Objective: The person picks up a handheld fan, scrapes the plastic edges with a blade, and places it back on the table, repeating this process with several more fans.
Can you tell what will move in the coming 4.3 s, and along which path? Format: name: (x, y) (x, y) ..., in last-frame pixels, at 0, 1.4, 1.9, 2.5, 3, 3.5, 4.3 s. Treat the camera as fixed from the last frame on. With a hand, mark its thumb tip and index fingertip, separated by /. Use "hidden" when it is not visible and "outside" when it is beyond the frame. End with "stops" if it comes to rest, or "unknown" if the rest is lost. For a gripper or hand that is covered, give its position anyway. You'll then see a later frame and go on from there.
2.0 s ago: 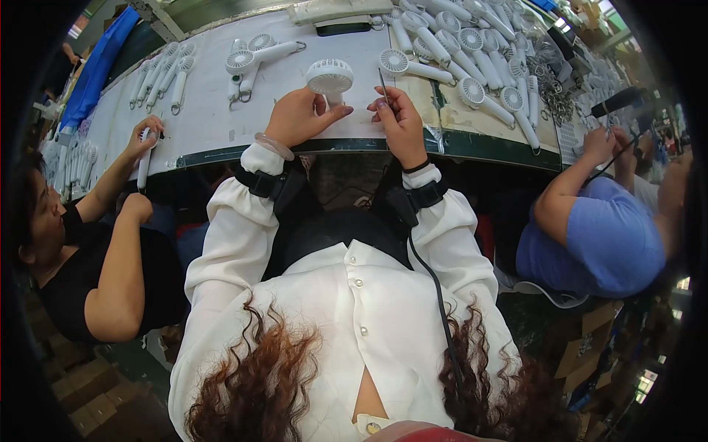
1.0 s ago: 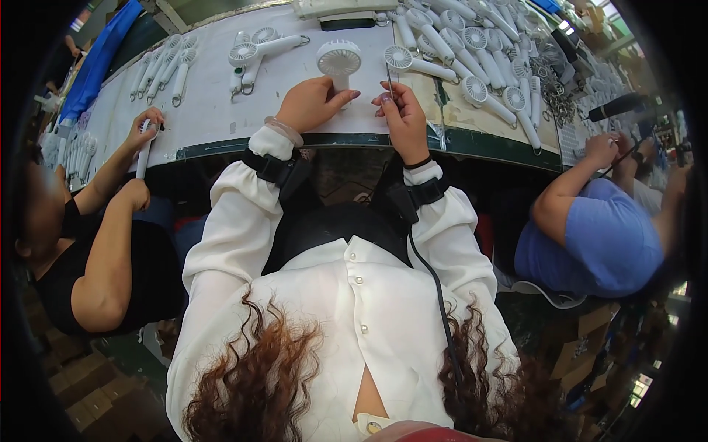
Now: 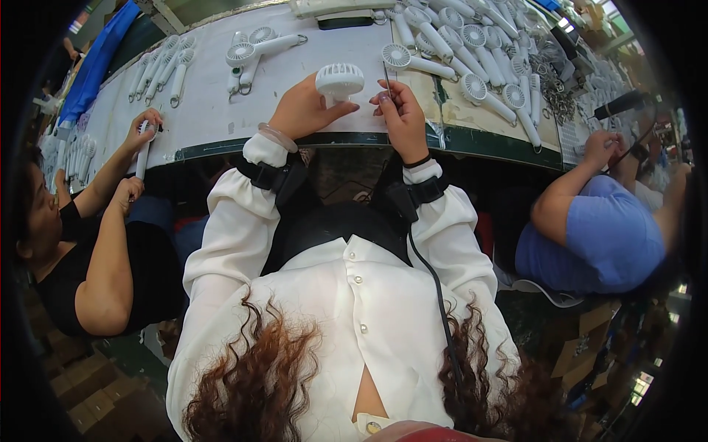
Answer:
white handheld fan with metal clip: (336, 92) (271, 101) (290, 111) (344, 145) (347, 145) (324, 163) (312, 177)
thin metal scraping blade: (388, 84) (368, 111) (385, 102) (410, 88) (395, 90) (361, 120) (348, 147)
left hand: (355, 106)/(345, 85) (296, 93)/(295, 81) (318, 108)/(317, 90) (341, 141)/(341, 110) (345, 138)/(356, 122) (322, 142)/(336, 138) (313, 155)/(324, 162)
right hand: (382, 98)/(379, 83) (365, 128)/(358, 121) (375, 108)/(359, 107) (381, 93)/(374, 87) (370, 97)/(361, 90) (372, 134)/(363, 124) (360, 155)/(355, 142)

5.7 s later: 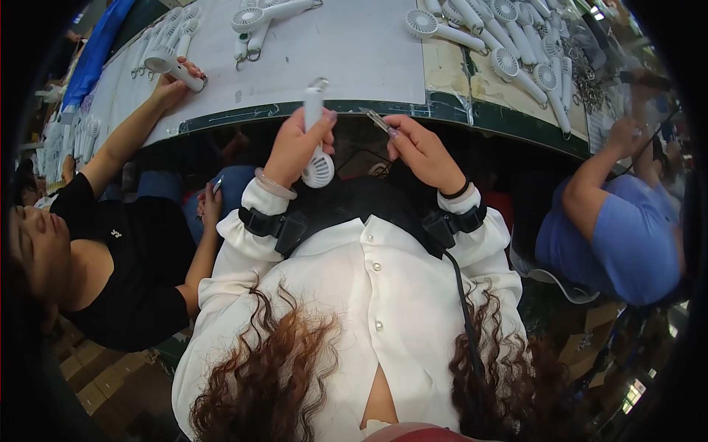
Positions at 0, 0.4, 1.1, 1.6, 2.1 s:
white handheld fan with metal clip: (316, 138) (328, 152) stops
thin metal scraping blade: (381, 123) (363, 114) stops
left hand: (332, 117)/(331, 116) (341, 130)/(341, 138) stops
right hand: (395, 135)/(381, 130) (388, 131)/(371, 108) stops

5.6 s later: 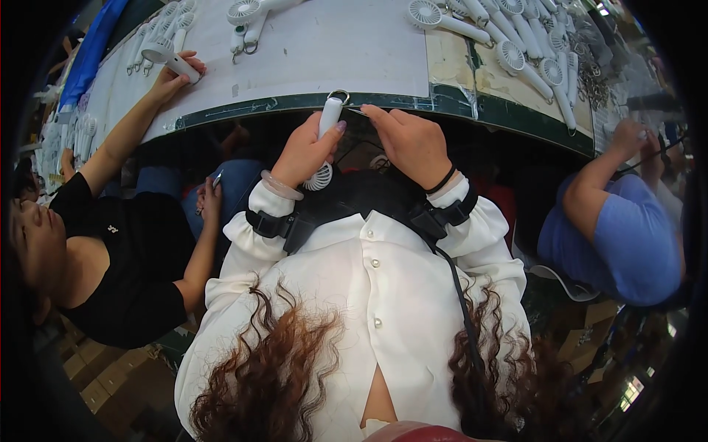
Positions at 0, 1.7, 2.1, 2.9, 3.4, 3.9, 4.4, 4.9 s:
white handheld fan with metal clip: (324, 145) hidden (324, 145) (324, 148) (327, 149) (330, 148) (334, 177) (338, 103)
thin metal scraping blade: (361, 110) (362, 110) (362, 111) (361, 110) (383, 88) (387, 84) (436, 110) (406, 47)
right hand: (380, 125)/(369, 112) (381, 125)/(370, 109) (381, 125)/(371, 109) (385, 124)/(371, 107) (375, 111)/(373, 92) (379, 101)/(367, 87) (411, 120)/(388, 107) (386, 68)/(374, 70)

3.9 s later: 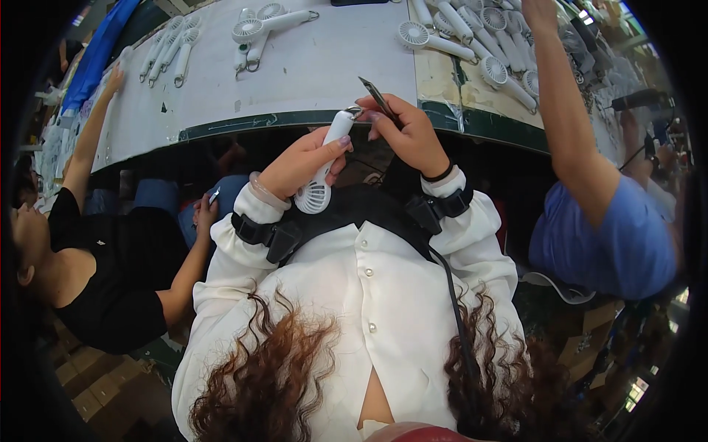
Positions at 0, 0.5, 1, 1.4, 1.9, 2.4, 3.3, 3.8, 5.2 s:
white handheld fan with metal clip: (326, 161) (330, 175) (334, 118) (317, 55) (336, 37) (334, 43) (360, 43) (358, 49) (374, 56)
thin metal scraping blade: (379, 101) (423, 117) (396, 67) (376, 50) (422, 56) (422, 60) (431, 61) (430, 62) (442, 67)
left hand: (346, 141)/(350, 151) (348, 182)/(371, 176) (324, 98)/(354, 84) (338, 69)/(339, 56) (350, 49)/(339, 47) (348, 55)/(334, 55) (378, 60)/(351, 60) (375, 65)/(350, 64) (387, 74)/(362, 67)
right hand: (372, 117)/(361, 104) (402, 127)/(380, 116) (378, 87)/(368, 88) (365, 66)/(356, 70) (403, 65)/(393, 60) (402, 70)/(393, 63) (410, 67)/(401, 60) (410, 69)/(400, 63) (421, 74)/(411, 65)

